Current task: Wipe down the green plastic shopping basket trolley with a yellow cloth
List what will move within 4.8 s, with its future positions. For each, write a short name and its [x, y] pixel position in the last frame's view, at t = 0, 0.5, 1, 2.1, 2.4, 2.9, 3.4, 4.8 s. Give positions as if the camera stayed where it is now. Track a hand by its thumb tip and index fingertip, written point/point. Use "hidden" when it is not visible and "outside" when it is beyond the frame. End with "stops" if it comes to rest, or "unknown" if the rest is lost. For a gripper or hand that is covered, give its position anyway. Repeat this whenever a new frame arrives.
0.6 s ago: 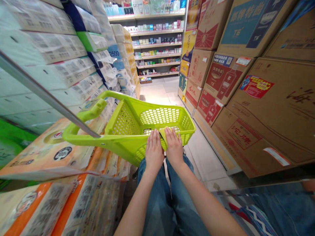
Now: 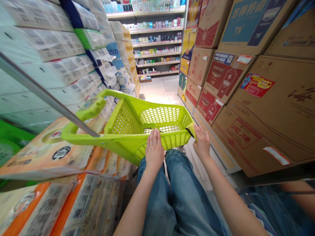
yellow cloth: [191, 130] [163, 134] [189, 129] [182, 131] [162, 134] [190, 129] [166, 134] [187, 129]
right hand: [198, 142]/[193, 125] [169, 141]/[163, 129] [196, 140]/[192, 124] [188, 141]/[183, 125] [167, 142]/[162, 129] [198, 141]/[193, 125] [175, 142]/[167, 129] [193, 140]/[191, 124]

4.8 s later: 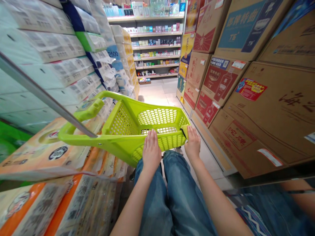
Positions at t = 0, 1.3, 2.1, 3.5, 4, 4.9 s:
yellow cloth: [185, 130] [158, 134] [169, 132] [168, 134] [177, 131] [183, 130]
right hand: [190, 142]/[188, 125] [164, 142]/[159, 130] [175, 142]/[169, 128] [177, 142]/[169, 129] [182, 142]/[178, 126] [188, 141]/[185, 126]

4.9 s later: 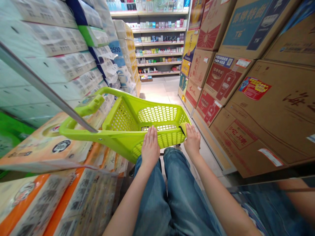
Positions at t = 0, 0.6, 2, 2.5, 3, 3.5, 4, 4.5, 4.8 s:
yellow cloth: [184, 128] [172, 130] [176, 129] [168, 131] [173, 128] [172, 130] [169, 128] [181, 129] [192, 131]
right hand: [189, 139]/[186, 124] [180, 138]/[174, 126] [181, 139]/[178, 124] [177, 139]/[170, 126] [178, 139]/[175, 124] [181, 139]/[175, 125] [175, 139]/[170, 125] [188, 136]/[181, 125] [200, 138]/[193, 128]

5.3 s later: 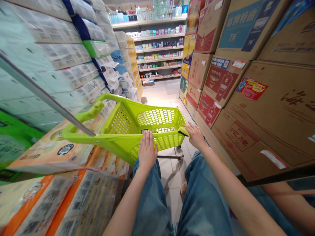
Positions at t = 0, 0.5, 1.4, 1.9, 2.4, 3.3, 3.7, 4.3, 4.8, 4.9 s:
green plastic shopping basket trolley: [138, 126] [147, 126] [154, 126] [157, 128] [155, 132] [154, 131] stops
yellow cloth: [184, 131] [180, 151] [166, 155] [180, 155] [180, 157] [164, 163] [162, 162] [181, 154] [153, 168] [161, 165]
left hand: [155, 144]/[152, 131] [154, 144]/[147, 134] [140, 146]/[135, 132] [144, 151]/[141, 138] [148, 169]/[150, 156] [146, 174]/[145, 162] [146, 178]/[145, 162] [148, 179]/[145, 162] stops
right hand: [193, 137]/[182, 128] [188, 158]/[180, 146] [177, 160]/[163, 149] [190, 162]/[180, 148] [188, 163]/[179, 149] [174, 170]/[164, 158] [169, 171]/[163, 154] [191, 166]/[182, 148] [163, 178]/[153, 162] [174, 175]/[162, 160]

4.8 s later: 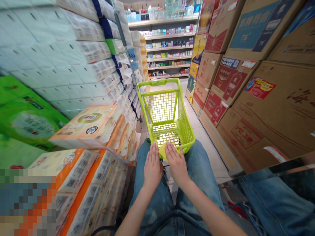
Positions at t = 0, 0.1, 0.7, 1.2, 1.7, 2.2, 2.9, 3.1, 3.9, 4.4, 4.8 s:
yellow cloth: [164, 151] [171, 149] [160, 152] [185, 144] [171, 150] [165, 149] [179, 146] [161, 150] [162, 150] [186, 143] [161, 151]
right hand: [172, 159]/[164, 146] [182, 158]/[172, 144] [167, 160]/[160, 146] [191, 156]/[186, 139] [181, 158]/[172, 145] [172, 159]/[167, 143] [185, 157]/[179, 140] [167, 159]/[161, 144] [169, 159]/[164, 144] [194, 155]/[188, 139] [168, 160]/[162, 145]

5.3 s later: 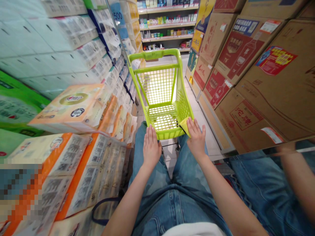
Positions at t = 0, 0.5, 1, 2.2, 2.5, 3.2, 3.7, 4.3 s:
yellow cloth: [185, 125] [157, 133] [187, 124] [159, 133] [168, 133] [158, 134] [180, 127] [172, 131]
right hand: [192, 137]/[186, 120] [164, 141]/[158, 127] [195, 136]/[189, 120] [167, 142]/[160, 126] [180, 141]/[169, 128] [164, 142]/[158, 129] [187, 138]/[181, 120] [182, 139]/[173, 125]

